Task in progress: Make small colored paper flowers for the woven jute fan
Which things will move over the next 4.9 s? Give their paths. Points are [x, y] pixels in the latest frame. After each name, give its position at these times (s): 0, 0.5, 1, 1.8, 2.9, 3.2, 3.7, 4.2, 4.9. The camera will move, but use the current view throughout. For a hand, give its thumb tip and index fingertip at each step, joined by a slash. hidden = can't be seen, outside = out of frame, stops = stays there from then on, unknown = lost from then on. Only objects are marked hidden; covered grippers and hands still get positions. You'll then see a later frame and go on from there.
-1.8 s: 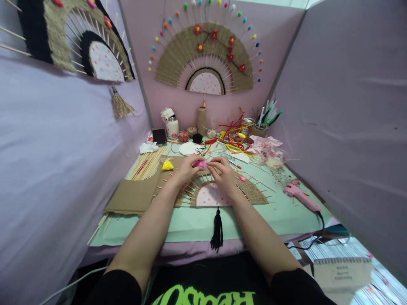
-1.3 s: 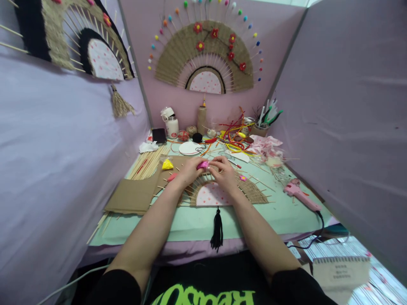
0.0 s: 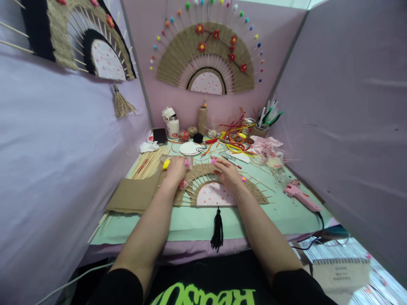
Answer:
pink clay lump in plastic wrap: [187, 163] [192, 155] [199, 158] [195, 156] [197, 157] [194, 157] [196, 157] [199, 155] [197, 163]
small pink clay petal: [214, 160] [207, 161] [222, 159] [212, 163] hidden hidden hidden hidden hidden
left hand: [186, 165]/[189, 161] [207, 162]/[209, 160] [202, 154]/[201, 155] [210, 163]/[209, 160] [198, 153]/[196, 151] [190, 148]/[191, 152] [190, 150]/[190, 147] [201, 162]/[199, 155] [197, 165]/[199, 160]
right hand: [214, 163]/[214, 164] [213, 166]/[209, 163] [224, 159]/[221, 158] [211, 165]/[210, 162] [225, 159]/[225, 159] [213, 153]/[213, 155] [217, 154]/[217, 156] [216, 155]/[216, 157] [204, 162]/[202, 163]

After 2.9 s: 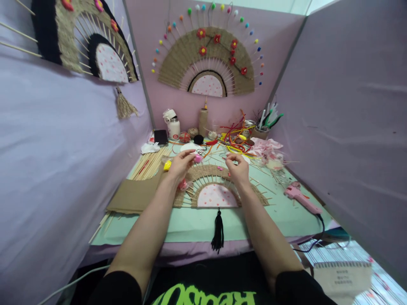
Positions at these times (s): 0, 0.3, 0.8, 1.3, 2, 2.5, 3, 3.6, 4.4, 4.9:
pink clay lump in plastic wrap: [198, 158] [195, 158] [197, 158] [200, 156] [198, 163] [198, 166] [183, 168] [177, 170] stops
small pink clay petal: hidden hidden hidden hidden hidden hidden [205, 163] [210, 155] hidden hidden
left hand: [199, 154]/[197, 153] [191, 149]/[192, 153] [191, 151]/[191, 148] [201, 163]/[199, 156] [198, 166]/[200, 161] [200, 167]/[200, 166] [181, 170]/[184, 167] [198, 155]/[205, 148] [187, 153]/[205, 150] [190, 154]/[207, 151]
right hand: [226, 160]/[225, 160] [214, 154]/[214, 156] [218, 155]/[218, 157] [216, 156]/[216, 158] [205, 163]/[203, 164] [202, 166]/[205, 167] [205, 163]/[205, 165] [212, 162]/[208, 156] [206, 169]/[200, 165] [207, 169]/[200, 167]

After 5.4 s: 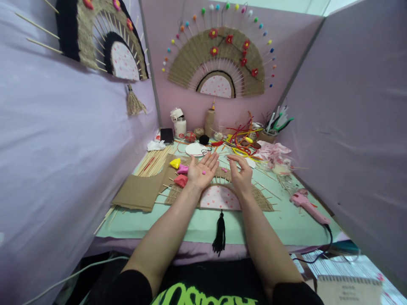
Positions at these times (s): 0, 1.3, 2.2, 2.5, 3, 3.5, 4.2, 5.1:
small pink clay petal: [203, 174] hidden hidden hidden [206, 169] hidden hidden [223, 170]
right hand: [233, 160]/[227, 157] [207, 174]/[202, 169] [205, 175]/[202, 166] [205, 175]/[202, 167] [205, 175]/[202, 167] [208, 174]/[205, 163] [209, 173]/[206, 172] [225, 167]/[223, 168]

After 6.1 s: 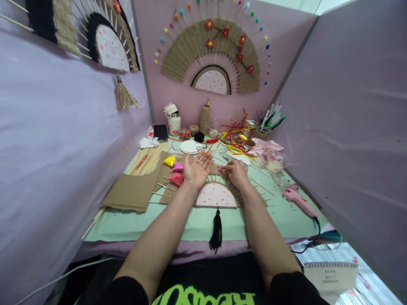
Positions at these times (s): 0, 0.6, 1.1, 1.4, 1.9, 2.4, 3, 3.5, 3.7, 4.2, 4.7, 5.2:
pink clay lump in plastic wrap: [178, 168] [178, 168] [178, 168] [178, 168] [178, 168] [178, 168] [182, 166] [193, 162] [200, 163] [205, 165] stops
left hand: [189, 152]/[203, 151] [193, 152]/[203, 150] [195, 153]/[204, 151] [195, 153]/[204, 150] [192, 142]/[193, 141] [182, 148]/[182, 147] [184, 163]/[185, 157] [189, 165]/[195, 160] [197, 167]/[201, 166] [203, 167]/[205, 164] [205, 170]/[205, 169] [202, 169]/[202, 168]
right hand: [226, 167]/[219, 167] [224, 168]/[218, 167] [221, 168]/[218, 168] [222, 167]/[218, 166] [220, 168]/[216, 166] [222, 168]/[217, 165] [225, 167]/[218, 163] [211, 165]/[207, 163] [209, 165]/[207, 165] [215, 166]/[211, 166] [208, 168]/[206, 166] [208, 169]/[206, 167]

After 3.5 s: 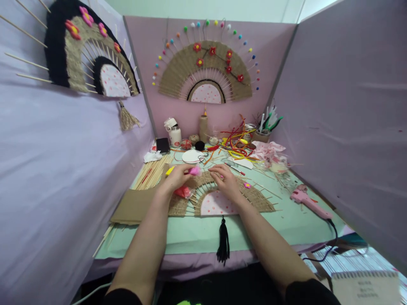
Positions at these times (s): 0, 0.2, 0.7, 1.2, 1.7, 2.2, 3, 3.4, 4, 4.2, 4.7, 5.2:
pink clay lump in plastic wrap: [195, 171] [201, 172] [206, 173] [205, 176] [204, 175] [206, 174] [207, 173] [185, 172] [179, 175] stops
small pink clay petal: hidden hidden hidden hidden hidden hidden hidden [216, 169] [209, 174] [216, 172] [236, 162] [221, 157]
left hand: [191, 175]/[197, 169] [198, 176]/[203, 174] [204, 176]/[206, 173] [206, 178]/[207, 177] [204, 178]/[204, 177] [201, 175]/[204, 174] [204, 172]/[208, 170] [187, 173]/[186, 166] [213, 173]/[210, 174] [208, 168]/[202, 168] [206, 165]/[202, 168] [207, 161]/[205, 153]
right hand: [212, 173]/[208, 171] [210, 173]/[208, 174] [215, 173]/[212, 174] [209, 177]/[207, 175] [209, 177]/[207, 175] [212, 175]/[210, 173] [212, 174]/[212, 175] [214, 170]/[214, 172] [210, 178]/[208, 171] [217, 172]/[217, 164] [237, 162]/[236, 160] [222, 160]/[220, 158]

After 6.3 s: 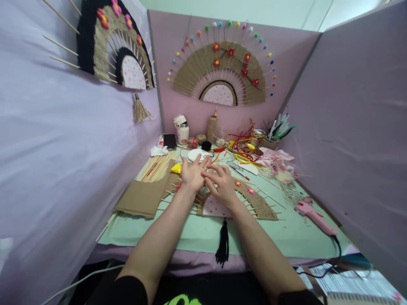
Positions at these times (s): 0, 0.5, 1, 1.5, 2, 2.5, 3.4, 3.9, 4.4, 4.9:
small pink clay petal: hidden hidden hidden hidden [206, 176] [204, 177] [230, 168] [224, 174] stops
left hand: [184, 155]/[204, 152] [187, 154]/[207, 154] [184, 155]/[204, 152] [188, 156]/[207, 153] [192, 159]/[208, 157] [192, 158]/[211, 156] [206, 162]/[208, 162] stops
right hand: [205, 178]/[200, 172] [205, 179]/[200, 169] [205, 178]/[199, 172] [204, 178]/[200, 171] [208, 175]/[202, 172] [207, 176]/[204, 174] [230, 166]/[228, 166] [225, 172]/[222, 173] [226, 172]/[222, 173] [226, 176]/[222, 175]

